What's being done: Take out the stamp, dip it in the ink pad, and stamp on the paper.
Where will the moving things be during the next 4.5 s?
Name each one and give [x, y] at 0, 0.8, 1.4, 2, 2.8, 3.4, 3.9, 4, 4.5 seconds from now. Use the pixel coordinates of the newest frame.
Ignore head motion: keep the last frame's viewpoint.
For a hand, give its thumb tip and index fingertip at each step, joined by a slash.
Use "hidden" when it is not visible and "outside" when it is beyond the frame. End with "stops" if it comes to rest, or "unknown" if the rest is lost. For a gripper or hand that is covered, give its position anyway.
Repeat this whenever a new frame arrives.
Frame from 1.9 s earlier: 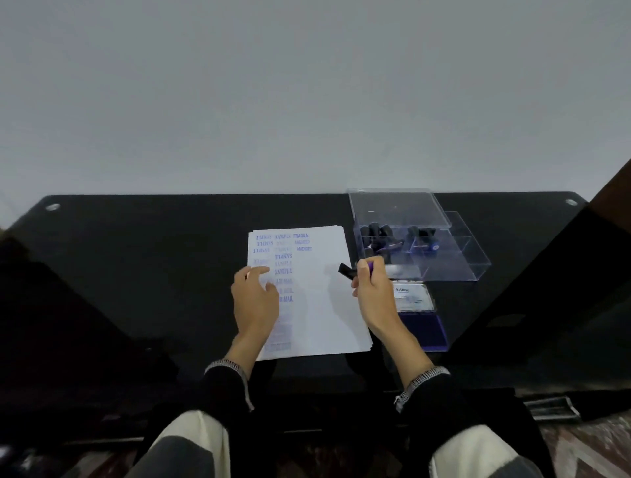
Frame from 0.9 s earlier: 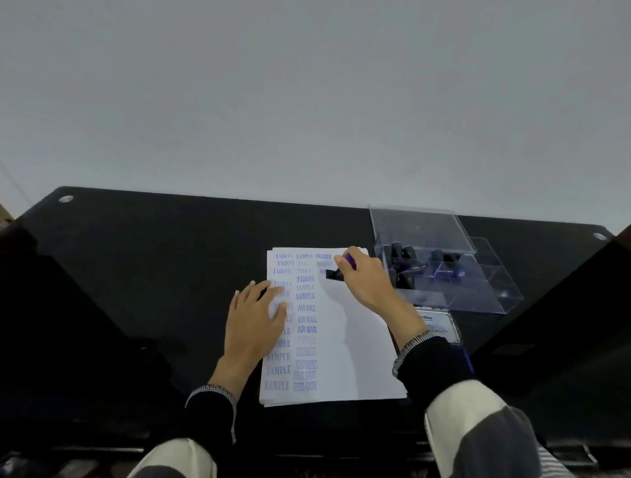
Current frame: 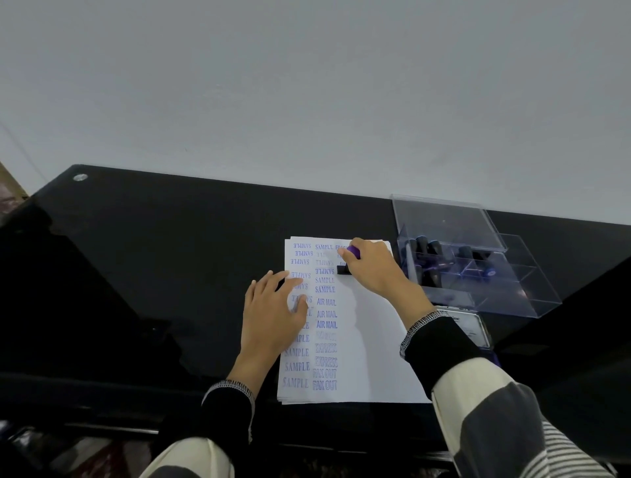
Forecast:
black rubber stamp with purple top: [350, 261] [348, 262] [346, 261] [346, 263] [346, 262] [346, 262] [367, 247] [383, 239] [402, 250]
right hand: [342, 247]/[350, 258] [339, 250]/[347, 255] [338, 249]/[345, 255] [339, 251]/[346, 255] [340, 250]/[347, 254] [340, 248]/[347, 254] [371, 231]/[371, 244] [391, 224]/[384, 238] [418, 243]/[399, 248]

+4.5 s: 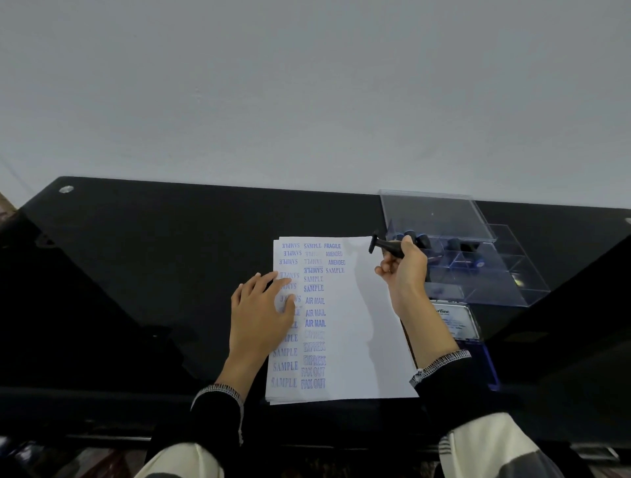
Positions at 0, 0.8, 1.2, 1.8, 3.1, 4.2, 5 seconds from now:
black rubber stamp with purple top: [388, 246] [440, 271] [473, 337] [458, 346] stops
left hand: [289, 295]/[286, 278] [336, 312]/[340, 304] [386, 344]/[385, 327] stops
right hand: [403, 239]/[385, 244] [448, 256]/[439, 268] [461, 323]/[466, 338] [449, 332]/[459, 346] stops

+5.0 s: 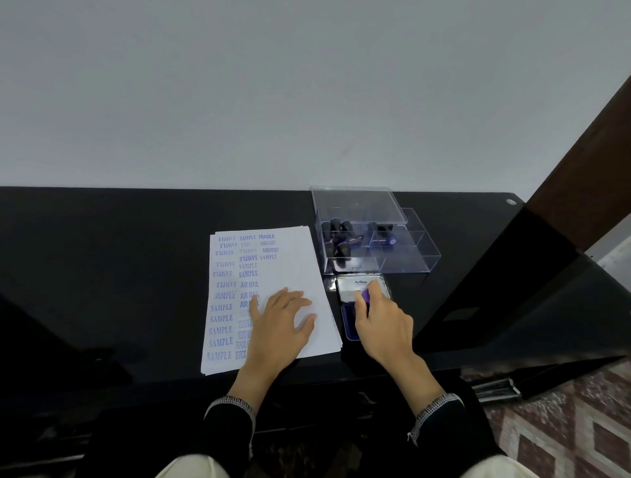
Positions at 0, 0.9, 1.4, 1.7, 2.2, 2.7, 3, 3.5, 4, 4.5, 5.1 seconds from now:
black rubber stamp with purple top: [366, 301] [313, 278] [278, 247] [271, 249] [271, 251] stops
left hand: [312, 311]/[310, 298] [236, 288]/[239, 272] [237, 291]/[235, 275] stops
right hand: [361, 291]/[367, 300] [321, 263]/[314, 275] [269, 236]/[278, 242] [261, 238]/[270, 245] stops

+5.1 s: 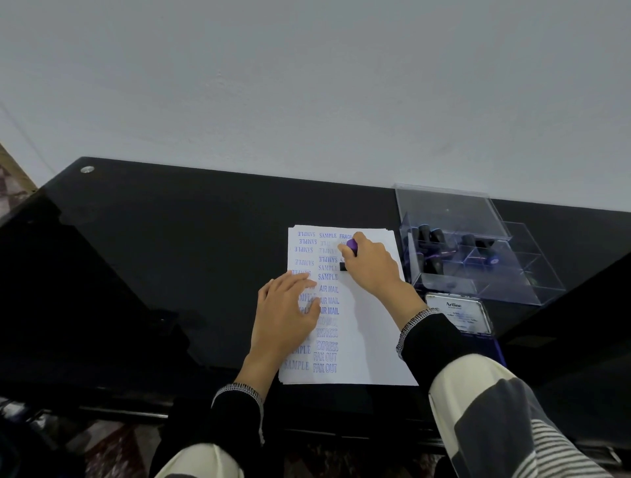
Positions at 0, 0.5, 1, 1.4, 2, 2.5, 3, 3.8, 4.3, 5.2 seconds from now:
black rubber stamp with purple top: [350, 255] [350, 256] [350, 259] [370, 252] [390, 250] [383, 260] [425, 269] [508, 337] [497, 334] [490, 329]
left hand: [318, 296]/[314, 278] [318, 296]/[314, 278] [318, 296]/[314, 278] [318, 296]/[314, 279] [318, 296]/[314, 279] [317, 296]/[314, 280] [315, 293]/[314, 275] [416, 339]/[416, 319] stops
right hand: [345, 244]/[354, 250] [344, 246]/[354, 251] [343, 249]/[354, 252] [369, 237]/[374, 251] [399, 234]/[394, 247] [394, 249]/[386, 258] [434, 260]/[429, 263] [502, 324]/[505, 337] [490, 324]/[495, 331] [488, 321]/[490, 323]

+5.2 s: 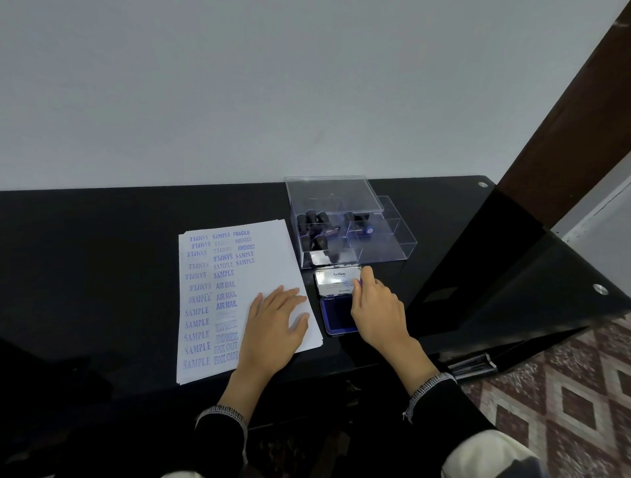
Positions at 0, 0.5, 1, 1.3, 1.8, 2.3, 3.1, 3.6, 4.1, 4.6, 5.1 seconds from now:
left hand: [304, 308]/[305, 291] [304, 309]/[306, 291] [304, 308]/[306, 291] [304, 309]/[306, 291] [304, 308]/[306, 290] [305, 308]/[306, 290] [330, 326]/[300, 278] [345, 341]/[319, 283] [342, 333]/[322, 284] stops

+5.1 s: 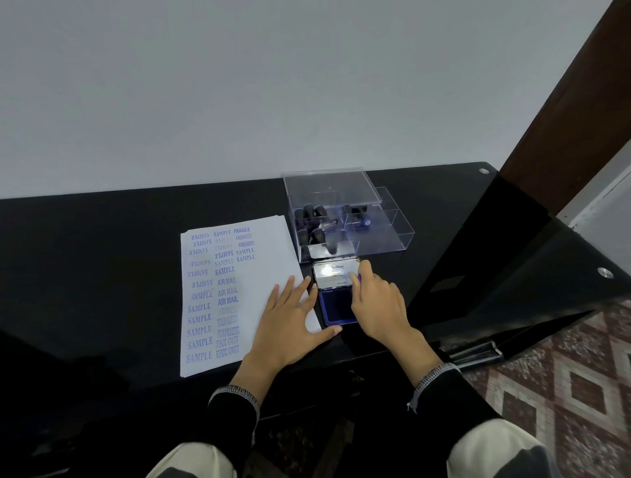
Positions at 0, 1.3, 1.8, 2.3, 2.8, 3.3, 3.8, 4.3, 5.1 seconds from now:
black rubber stamp with purple top: [359, 281] [360, 280] [284, 251] [253, 248] [246, 253] [246, 254] stops
left hand: [339, 325]/[319, 277] [342, 322]/[307, 269] [217, 284]/[223, 262] [215, 283]/[208, 259] stops
right hand: [354, 275]/[358, 275] [355, 273]/[359, 276] [282, 241]/[284, 251] [245, 241]/[252, 246] [236, 246]/[246, 251] [237, 248]/[245, 251] [235, 251]/[245, 252] [234, 248]/[243, 251] [235, 254]/[244, 257]

